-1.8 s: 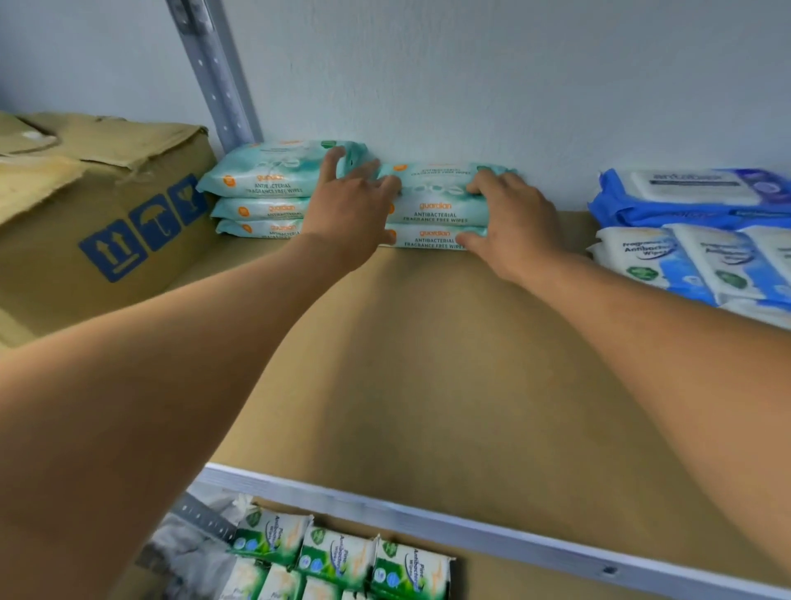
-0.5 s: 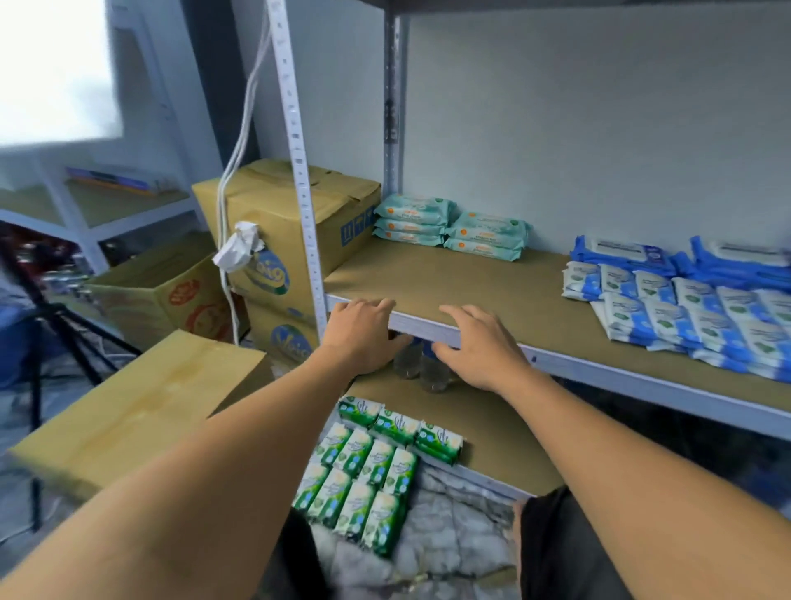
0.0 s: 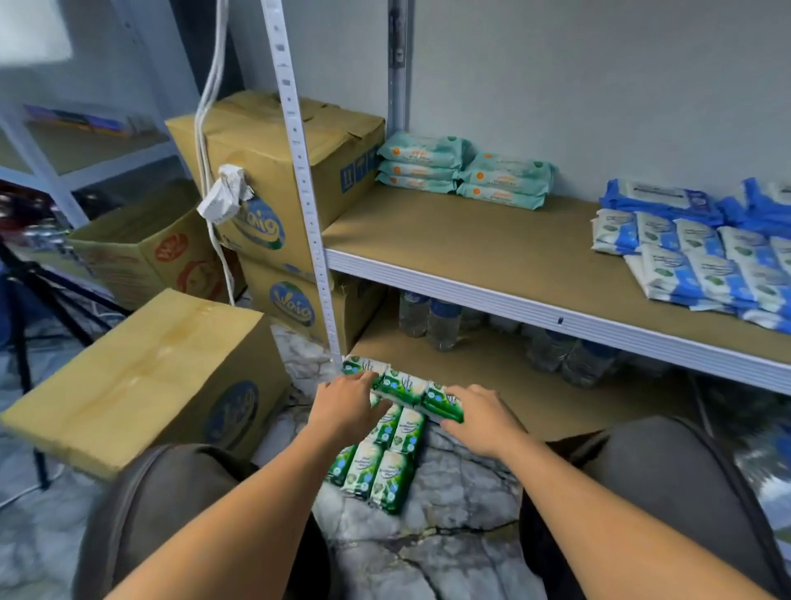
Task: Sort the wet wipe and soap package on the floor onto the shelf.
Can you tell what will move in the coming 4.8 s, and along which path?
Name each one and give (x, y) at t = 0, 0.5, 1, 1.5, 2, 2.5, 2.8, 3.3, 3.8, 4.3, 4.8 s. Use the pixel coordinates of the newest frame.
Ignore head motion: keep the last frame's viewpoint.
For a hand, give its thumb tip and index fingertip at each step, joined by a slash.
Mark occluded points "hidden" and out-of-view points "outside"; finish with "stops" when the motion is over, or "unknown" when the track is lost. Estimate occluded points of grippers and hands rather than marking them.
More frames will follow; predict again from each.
green and white wipe packs: (402, 386) (402, 386) (402, 386) (404, 384) (404, 387) (407, 388) (413, 387) (388, 301) (439, 237) stops
green and white wipe packs: (442, 401) (442, 401) (442, 401) (449, 401) (448, 406) (463, 399) (470, 385) (462, 322) (500, 239) (499, 250) (503, 247)
left hand: (391, 396)/(375, 369) (414, 401)/(396, 389) (409, 386)/(379, 394) (411, 386)/(384, 395) (413, 388)/(394, 401) (413, 391)/(398, 402) (414, 391)/(397, 397) (390, 305)/(370, 294) (435, 234)/(420, 228) (450, 225)/(426, 212) (444, 259)/(431, 224)
right hand: (441, 420)/(447, 388) (456, 415)/(463, 396) (459, 401)/(469, 388) (450, 403)/(461, 396) (450, 415)/(457, 407) (467, 407)/(475, 398) (473, 391)/(481, 380) (472, 327)/(475, 318) (505, 228)/(516, 230) (510, 239)/(532, 228) (522, 261)/(543, 224)

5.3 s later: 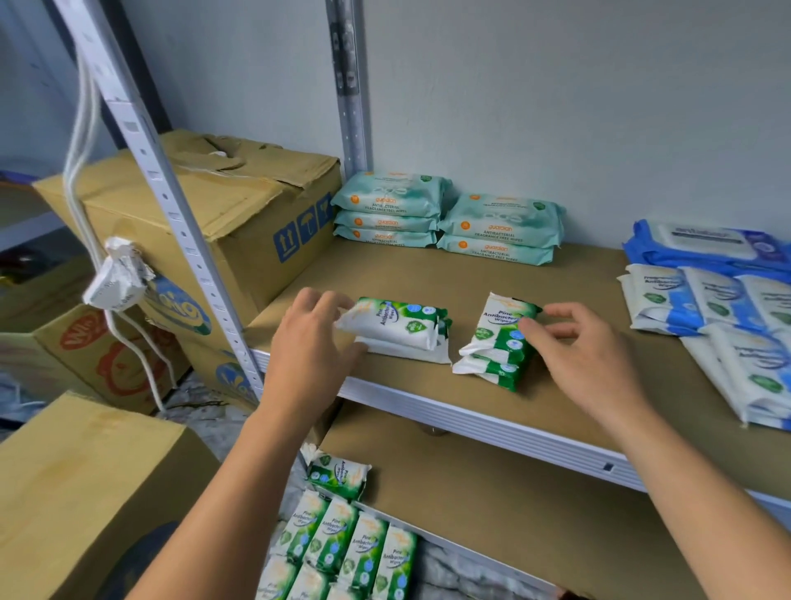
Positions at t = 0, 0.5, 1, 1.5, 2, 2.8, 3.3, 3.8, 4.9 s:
green and white wipe packs: (397, 327) (407, 322) (434, 326) (431, 326) (373, 312) (347, 244) (335, 248) stops
green and white wipe packs: (499, 339) (495, 335) (482, 327) (483, 327) (420, 312) (371, 249) stops
left hand: (362, 344)/(350, 306) (399, 301)/(369, 297) (436, 321)/(416, 300) (460, 363)/(441, 329) (372, 352)/(378, 305) (323, 252)/(338, 241) (344, 318)/(332, 275) (287, 478)/(270, 428) (288, 522)/(280, 531)
right hand: (524, 318)/(537, 308) (497, 324)/(516, 300) (484, 319)/(496, 309) (487, 368)/(491, 325) (417, 346)/(426, 310) (366, 270)/(378, 248) (363, 300)/(387, 257) (306, 480)/(319, 430) (332, 503)/(353, 461)

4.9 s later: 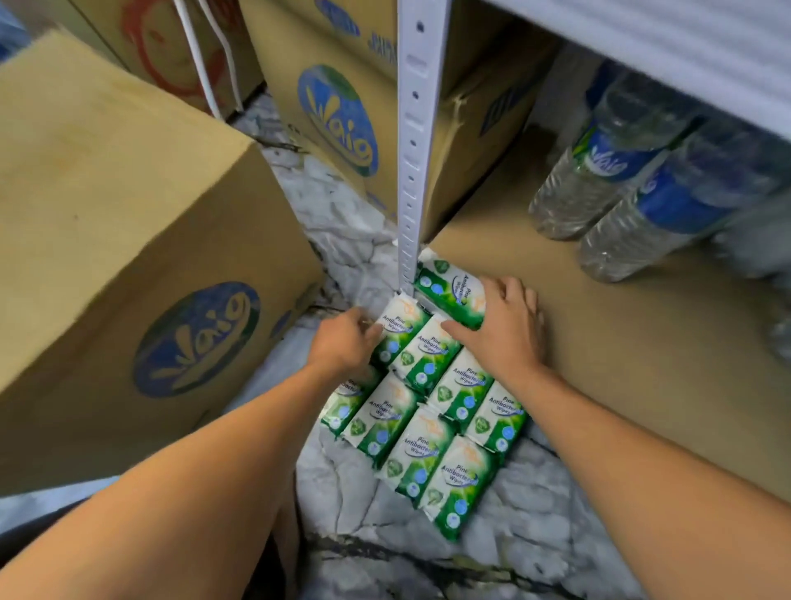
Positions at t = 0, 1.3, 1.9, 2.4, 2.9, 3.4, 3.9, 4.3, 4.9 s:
green and white wipe packs: (450, 288) (453, 268) (477, 294) outside hidden hidden hidden hidden hidden
green and white wipe packs: (397, 327) (398, 326) (379, 310) (469, 244) hidden hidden hidden hidden hidden
left hand: (379, 324)/(366, 328) (397, 322)/(390, 319) (378, 299)/(358, 290) unknown
right hand: (444, 323)/(481, 279) (439, 268)/(460, 273) (465, 299)/(492, 289) unknown

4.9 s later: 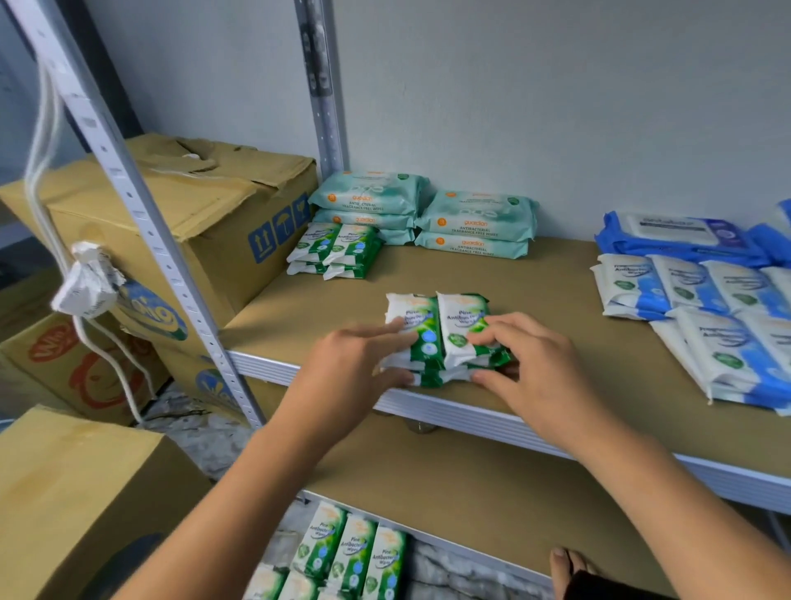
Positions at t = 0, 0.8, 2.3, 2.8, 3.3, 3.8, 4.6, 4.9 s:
green and white wipe packs: (467, 333) (426, 258) hidden hidden hidden hidden (385, 255) (385, 255)
green and white wipe packs: (414, 335) (393, 253) hidden hidden hidden hidden (425, 258) (425, 258)
green and white wipe packs: (265, 584) (265, 584) (265, 584) (265, 596) outside (261, 572) (322, 415) (398, 352)
green and white wipe packs: (384, 563) (384, 563) (384, 563) (385, 560) (386, 561) (405, 563) (420, 418) (467, 331)
left hand: (413, 377)/(418, 327) (393, 269)/(395, 238) outside/(246, 598) outside outside (259, 569)/(250, 560) (317, 426)/(306, 391) (406, 346)/(380, 329)
right hand: (471, 380)/(469, 345) (425, 283)/(429, 259) outside/(398, 589) (384, 579)/(384, 577) (377, 574)/(389, 576) (404, 570)/(411, 566) (415, 432)/(437, 382) (469, 326)/(490, 301)

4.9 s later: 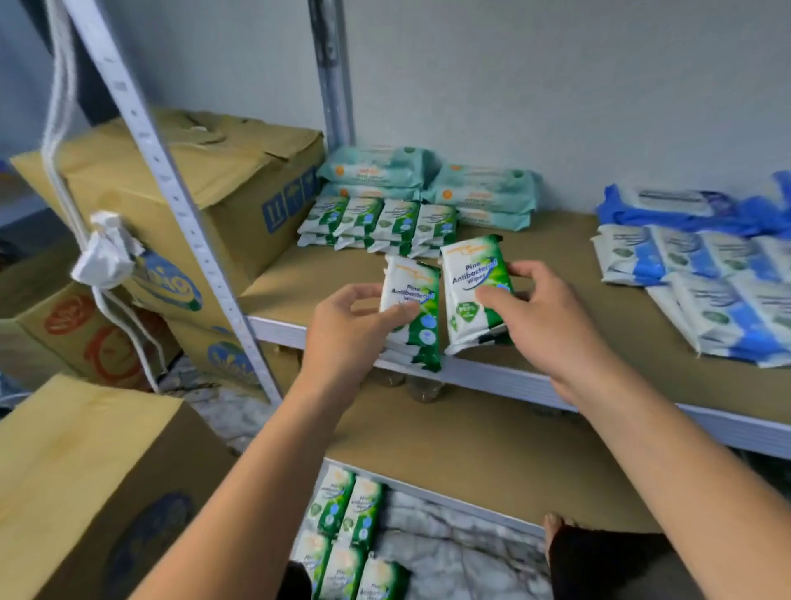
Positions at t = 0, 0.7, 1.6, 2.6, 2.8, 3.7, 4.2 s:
green and white wipe packs: (412, 312) (441, 304) (497, 276) (468, 235) stops
green and white wipe packs: (476, 292) (492, 303) (545, 280) (510, 238) stops
green and white wipe packs: (379, 580) (379, 580) (379, 580) (379, 580) (379, 580) (379, 580) outside
left hand: (421, 303)/(395, 290) (449, 298)/(423, 273) (502, 310)/(504, 276) (486, 268)/(475, 226) (473, 308)/(460, 270) outside/(306, 576) (297, 578)/(287, 572)
right hand: (479, 285)/(498, 264) (498, 296)/(496, 274) (545, 317)/(542, 282) (513, 276)/(530, 228) (504, 316)/(513, 276) outside/(405, 589) outside

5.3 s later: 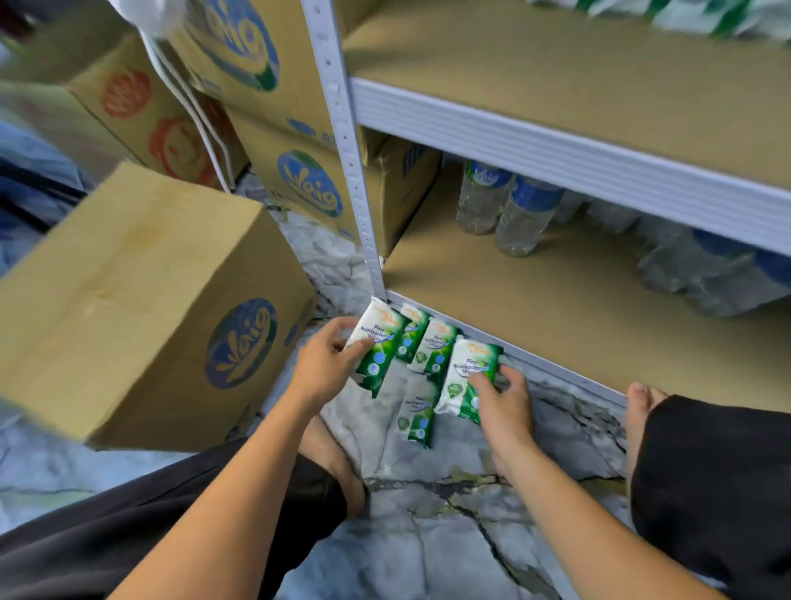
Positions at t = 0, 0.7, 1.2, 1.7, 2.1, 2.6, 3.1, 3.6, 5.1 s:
green and white wipe packs: (374, 344) (539, 71) (660, 72) (699, 72) (731, 54) (539, 39) outside outside hidden
green and white wipe packs: (468, 379) (735, 87) outside outside outside (629, 43) (498, 2) outside hidden
left hand: (371, 338)/(367, 325) (534, 44)/(501, 34) (690, 12)/(630, 57) (717, 33)/(673, 27) (733, 105)/(753, 31) (535, 110)/(552, 37) (428, 39)/outside (411, 38)/outside (410, 338)/(388, 322)
right hand: (474, 373)/(493, 364) (764, 64)/outside outside outside (790, 153)/outside (614, 119)/(625, 47) (494, 50)/outside (492, 56)/outside (432, 359)/(451, 348)

